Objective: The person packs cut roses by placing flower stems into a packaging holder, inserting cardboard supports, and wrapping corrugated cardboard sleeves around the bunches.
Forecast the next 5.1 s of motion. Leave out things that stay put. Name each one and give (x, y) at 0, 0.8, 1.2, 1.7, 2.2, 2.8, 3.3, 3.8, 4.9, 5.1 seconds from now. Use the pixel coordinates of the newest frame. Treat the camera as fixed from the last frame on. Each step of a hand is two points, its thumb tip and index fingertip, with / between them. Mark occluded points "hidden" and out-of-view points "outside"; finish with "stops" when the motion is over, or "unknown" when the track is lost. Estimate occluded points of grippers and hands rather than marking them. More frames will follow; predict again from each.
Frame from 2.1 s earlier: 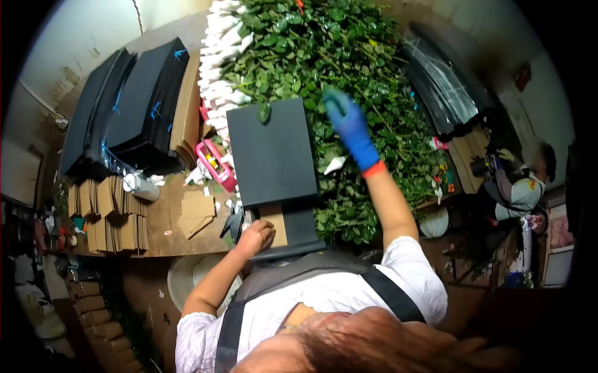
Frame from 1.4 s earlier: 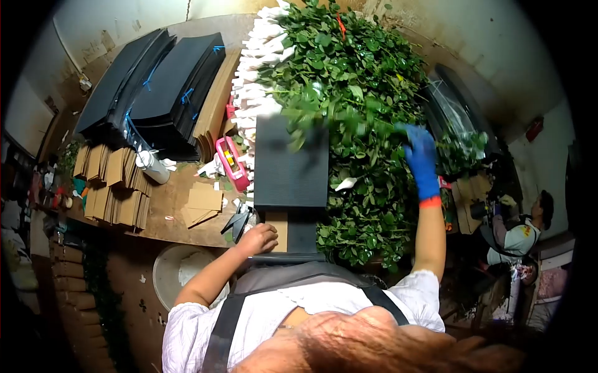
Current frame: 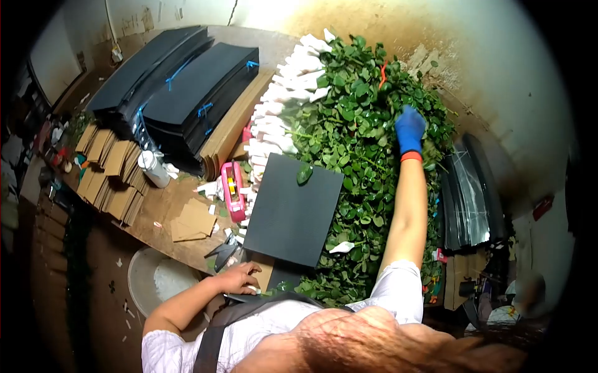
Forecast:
rose stem with netted bud: hidden (373, 120) (372, 136) (327, 279) (330, 299) (328, 301) hidden hidden hidden hidden
rose stem with netted bud: hidden hidden hidden hidden hidden (350, 127) (324, 286) (321, 298) hidden hidden
rose stem with netted bud: hidden hidden hidden hidden hidden hidden hidden hidden (323, 273) (324, 290)
left hand: (254, 294)/(257, 287) (255, 293)/(258, 287) (255, 294)/(257, 288) (254, 293)/(256, 263) (254, 294)/(263, 280) (259, 284)/(262, 281) (258, 281)/(259, 259) (260, 283)/(259, 279) (259, 280)/(260, 263) (259, 283)/(264, 259)
right hand: (404, 113)/(404, 110) (389, 124)/(398, 119) (398, 141)/(396, 137) (380, 288)/(379, 279) (365, 253)/(367, 244) (383, 148)/(383, 136) (344, 293)/(345, 285) (349, 297)/(349, 293) (365, 277)/(360, 267) (347, 295)/(347, 287)

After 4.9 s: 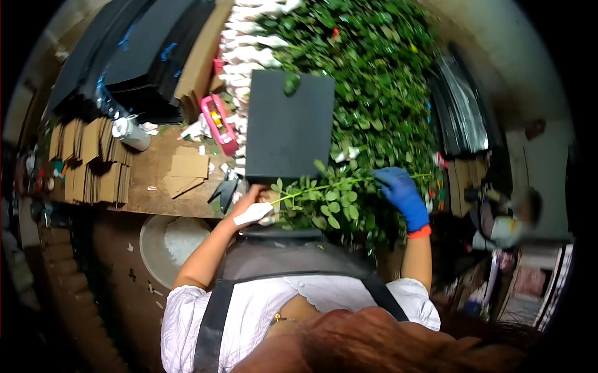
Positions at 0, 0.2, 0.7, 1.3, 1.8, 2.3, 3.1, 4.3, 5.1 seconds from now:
rose stem with netted bud: (335, 185) (337, 203) (345, 201) hidden hidden hidden hidden hidden hidden
rose stem with netted bud: hidden hidden hidden (338, 175) (339, 204) (340, 198) (343, 198) hidden hidden
leafy rose stem: hidden hidden hidden hidden hidden (385, 51) (380, 50) (333, 188) (333, 190)
right hand: (379, 182)/(372, 172) (361, 205)/(358, 198) (374, 105)/(374, 93) (370, 167)/(367, 156) (368, 165)/(368, 154) (405, 57)/(405, 46) (399, 60)/(403, 45) (367, 191)/(368, 177) (283, 193)/(292, 188)

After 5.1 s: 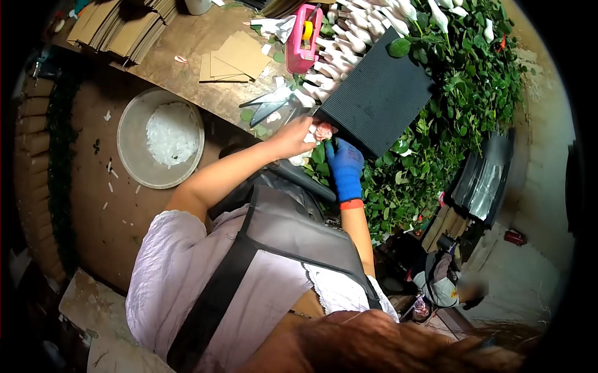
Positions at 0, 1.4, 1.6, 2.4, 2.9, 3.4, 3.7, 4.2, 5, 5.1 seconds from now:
rose stem with netted bud: hidden (457, 101) (462, 80) (470, 86) (486, 97) (369, 167) (372, 182) (372, 172) (367, 166) (366, 166)
white foam bud nets: hidden hidden hidden hidden hidden hidden hidden hidden (300, 114) (282, 96)
left hand: (315, 144)/(312, 123) (312, 146)/(316, 127) (313, 146)/(315, 127) (313, 146)/(315, 127) (313, 146)/(315, 127) (313, 145)/(315, 129) (312, 147)/(315, 130) (314, 121)/(307, 122) (292, 107)/(287, 112) (285, 100)/(280, 106)
right hand: (327, 143)/(336, 143) (447, 146)/(463, 140) (462, 117)/(478, 113) (476, 107)/(481, 100) (494, 137)/(502, 125) (376, 176)/(382, 164) (335, 150)/(342, 144) (327, 138)/(334, 143) (320, 141)/(329, 141) (321, 143)/(330, 140)

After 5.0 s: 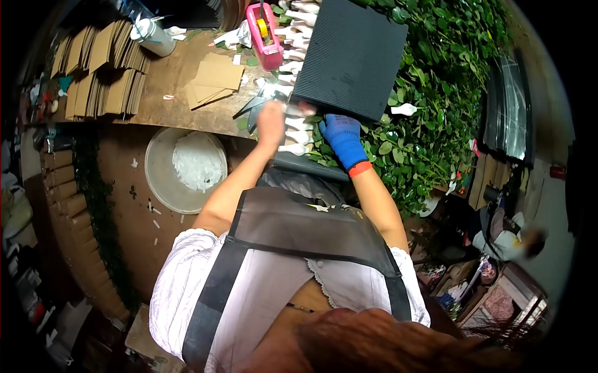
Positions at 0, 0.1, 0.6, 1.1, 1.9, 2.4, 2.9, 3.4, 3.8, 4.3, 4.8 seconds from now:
white foam bud nets: (278, 105) (252, 97) (256, 112) (275, 131) (267, 131) (175, 170) hidden hidden hidden hidden hidden
left hand: (277, 102)/(275, 108) (266, 98)/(264, 105) (268, 108)/(268, 116) (281, 124)/(279, 129) (275, 129)/(276, 135) (267, 142)/(268, 116) (287, 146)/(290, 111) (296, 152)/(291, 111) (300, 143)/(296, 115) (304, 132)/(299, 121) (305, 127)/(294, 104)
right hand: (318, 124)/(329, 121) (319, 125)/(329, 120) (318, 132)/(327, 119) (314, 140)/(327, 119) (308, 153)/(315, 147) (308, 151)/(315, 147) (307, 147)/(309, 148) (304, 139)/(311, 133) (311, 135)/(318, 128) (317, 134)/(320, 133) (314, 132)/(320, 128)

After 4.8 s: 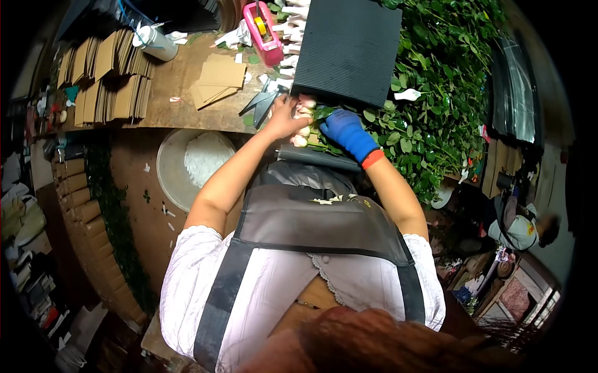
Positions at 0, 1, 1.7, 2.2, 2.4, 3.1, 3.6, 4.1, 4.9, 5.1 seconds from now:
black corrugated wrapping sheet: (343, 73) (343, 73) (340, 63) (326, 124) (327, 120) (338, 105) (348, 105) (335, 125) (341, 116) (341, 116)
small brown cardboard insert: (222, 74) (222, 74) (222, 74) (222, 74) (222, 74) (222, 74) (233, 88) (309, 124) stops
rose stem with netted bud: hidden hidden hidden hidden hidden hidden hidden hidden (446, 27) (401, 88)
left hand: (310, 119)/(298, 98) (308, 115)/(301, 107) (306, 113)/(304, 101) (293, 122)/(291, 115) (318, 144)/(332, 116) (322, 134)/(329, 109) (320, 143)/(326, 113) (289, 123)/(299, 111) (309, 137)/(311, 132) (307, 140)/(314, 118)
right hand: (319, 124)/(325, 119) (327, 118)/(321, 106) (406, 102)/(399, 86) (334, 147)/(333, 118) (338, 149)/(337, 124) (223, 94)/(218, 76) (247, 85)/(247, 74) (321, 120)/(328, 123) (468, 52)/(473, 39) (451, 117)/(450, 101)

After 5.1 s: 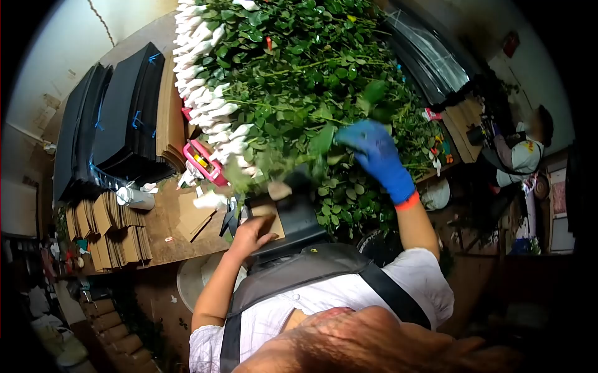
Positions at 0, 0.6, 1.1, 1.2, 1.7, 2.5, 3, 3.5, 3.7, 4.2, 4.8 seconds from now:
rose stem with netted bud: (301, 160) (338, 213) (337, 215) (335, 213) (330, 213) (338, 219) hidden hidden hidden hidden hidden
rose stem with netted bud: hidden (315, 117) (302, 24) hidden hidden hidden hidden hidden hidden hidden hidden
rose stem with netted bud: hidden hidden hidden hidden (307, 131) (293, 80) (341, 198) (344, 205) (339, 206) hidden hidden
rose stem with netted bud: hidden hidden hidden hidden hidden hidden hidden (316, 139) (329, 114) (336, 190) (338, 208)
left hand: (272, 235)/(267, 216) (274, 238)/(270, 229) (275, 238)/(271, 230) (275, 238)/(271, 229) (274, 238)/(268, 229) (274, 240)/(270, 232) (273, 236)/(262, 210) (272, 230)/(270, 222) (271, 230)/(271, 224) (273, 228)/(261, 204) (273, 228)/(267, 210)
right hand: (357, 148)/(343, 139) (359, 150)/(356, 131) (352, 34)/(339, 22) (335, 13)/(325, 4) (318, 134)/(318, 126) (332, 93)/(319, 80) (363, 195)/(354, 188) (332, 135)/(328, 129) (339, 117)/(336, 109) (354, 187)/(351, 181) (334, 121)/(333, 114)

